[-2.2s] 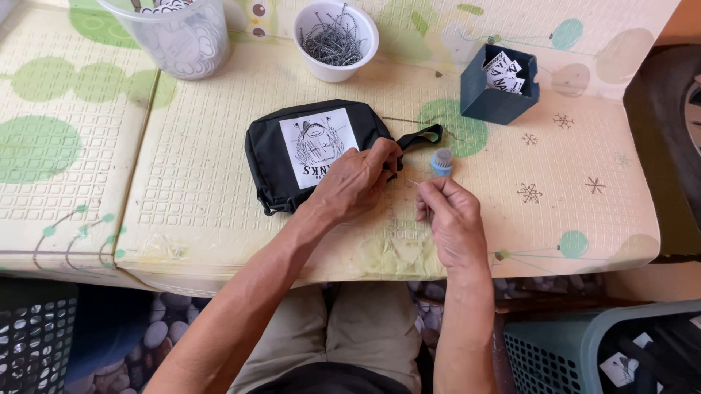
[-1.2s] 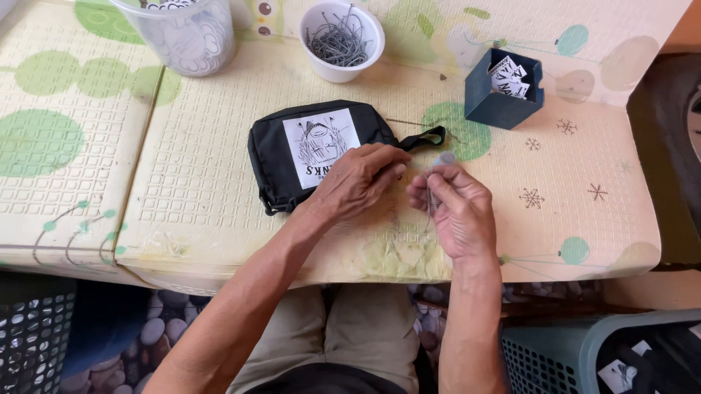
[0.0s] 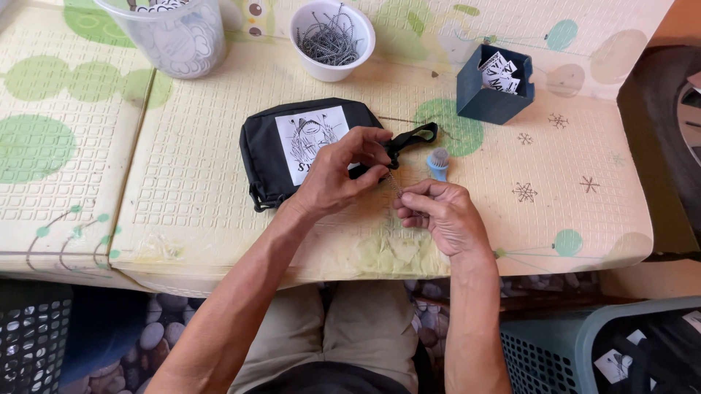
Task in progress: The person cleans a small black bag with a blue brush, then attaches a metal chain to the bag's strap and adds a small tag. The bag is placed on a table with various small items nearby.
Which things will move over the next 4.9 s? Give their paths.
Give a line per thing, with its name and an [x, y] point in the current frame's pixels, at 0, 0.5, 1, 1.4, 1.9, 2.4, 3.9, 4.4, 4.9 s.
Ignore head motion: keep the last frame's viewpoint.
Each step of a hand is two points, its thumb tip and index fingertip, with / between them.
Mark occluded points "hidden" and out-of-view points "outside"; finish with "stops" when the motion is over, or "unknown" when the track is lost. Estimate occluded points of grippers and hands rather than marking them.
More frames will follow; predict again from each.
thin metal ball chain: [396, 186] [393, 183] [390, 180] [393, 181] [401, 189] [393, 183] [396, 172] stops
left hand: [384, 171]/[390, 136] [380, 167]/[386, 124] [372, 166]/[379, 134] [374, 165]/[378, 138] [385, 175]/[385, 160] [388, 179]/[388, 164] [377, 177]/[386, 172] [379, 171]/[383, 170] [382, 166]/[385, 166]
right hand: [404, 197]/[403, 193] [405, 198]/[404, 195] [406, 196]/[404, 189] [407, 196]/[406, 189] [416, 201]/[415, 193] [384, 194]/[395, 179] [397, 170]/[397, 176] [393, 173]/[394, 178] [394, 175]/[394, 178]

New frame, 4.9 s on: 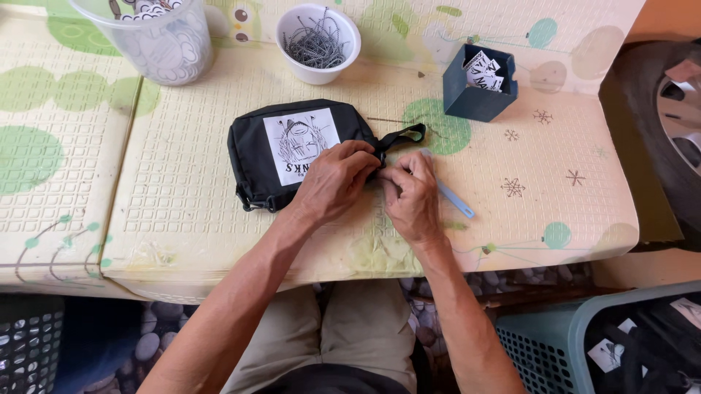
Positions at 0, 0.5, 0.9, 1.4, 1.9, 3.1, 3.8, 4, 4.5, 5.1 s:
right hand: [383, 175]/[383, 179] [381, 174]/[383, 175] [377, 176]/[380, 181] [382, 174]/[386, 177] [398, 167]/[392, 167] [391, 166]/[392, 173] [394, 167]/[395, 170] [387, 168]/[390, 171] [386, 169]/[389, 171] [380, 170]/[382, 172]

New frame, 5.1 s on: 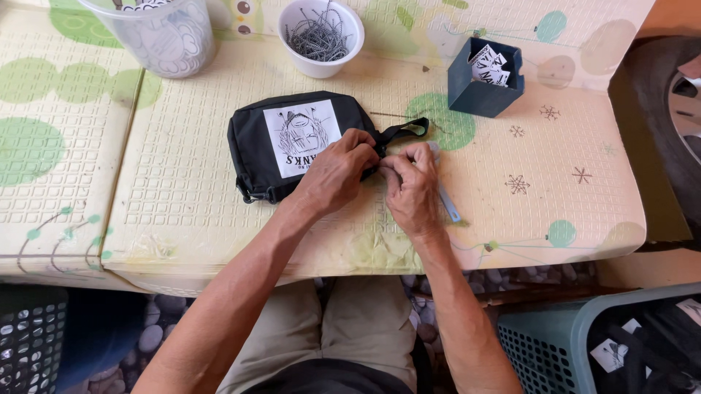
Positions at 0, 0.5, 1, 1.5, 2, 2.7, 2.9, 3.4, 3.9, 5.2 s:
left hand: [368, 159]/[371, 165] [363, 171]/[367, 170] [368, 169]/[364, 167] [367, 151]/[362, 152] [368, 152]/[363, 154] [367, 152]/[364, 154] [367, 151]/[363, 152] [360, 163]/[361, 159] [223, 12]/[226, 16] outside
right hand: [382, 165]/[384, 167] [381, 166]/[381, 165] [383, 168]/[384, 166] [391, 164]/[384, 161] [390, 163]/[380, 157] [372, 157]/[371, 158] [374, 156]/[373, 159] [369, 156]/[368, 159] stops

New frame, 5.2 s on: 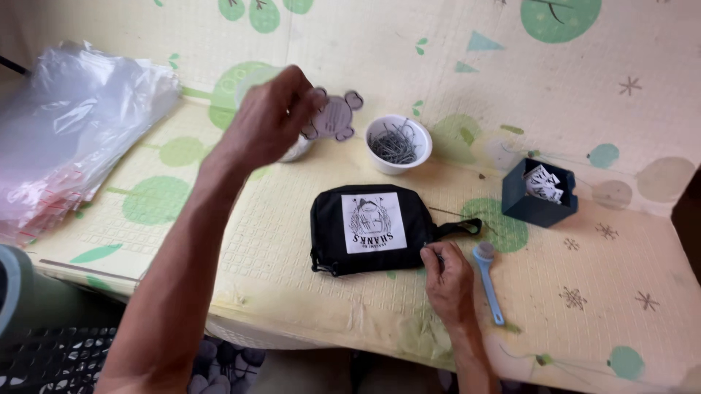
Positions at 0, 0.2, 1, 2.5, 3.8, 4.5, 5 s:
cartoon mouse-shaped tag: [332, 116] [385, 214] [428, 229] [414, 245] [423, 249] [422, 253] [428, 252]
left hand: [318, 94]/[303, 108] [380, 195]/[381, 188] [418, 233]/[430, 203] [421, 243]/[430, 234] [428, 252]/[432, 242] [430, 254]/[433, 245] [424, 236]/[434, 232]

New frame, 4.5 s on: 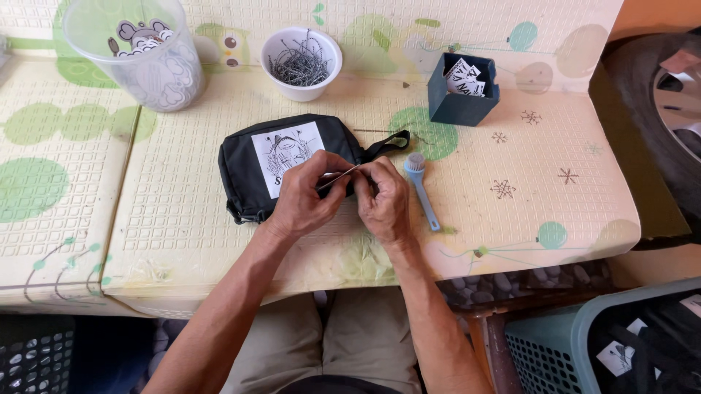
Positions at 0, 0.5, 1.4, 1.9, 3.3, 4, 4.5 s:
cartoon mouse-shaped tag: [338, 177] [343, 175] [350, 188] [362, 194] [349, 195] [345, 199] [344, 199]
left hand: [347, 177]/[347, 166] [333, 158]/[346, 152] [351, 164]/[359, 138] [360, 170]/[371, 152] [358, 192]/[357, 156] [352, 187]/[355, 175] [351, 186]/[353, 180]
right hand: [355, 169]/[354, 175] [356, 171]/[354, 176] [363, 177]/[359, 179] [374, 182]/[370, 178] [365, 187]/[363, 189] [375, 199]/[363, 182] [362, 190]/[361, 183]

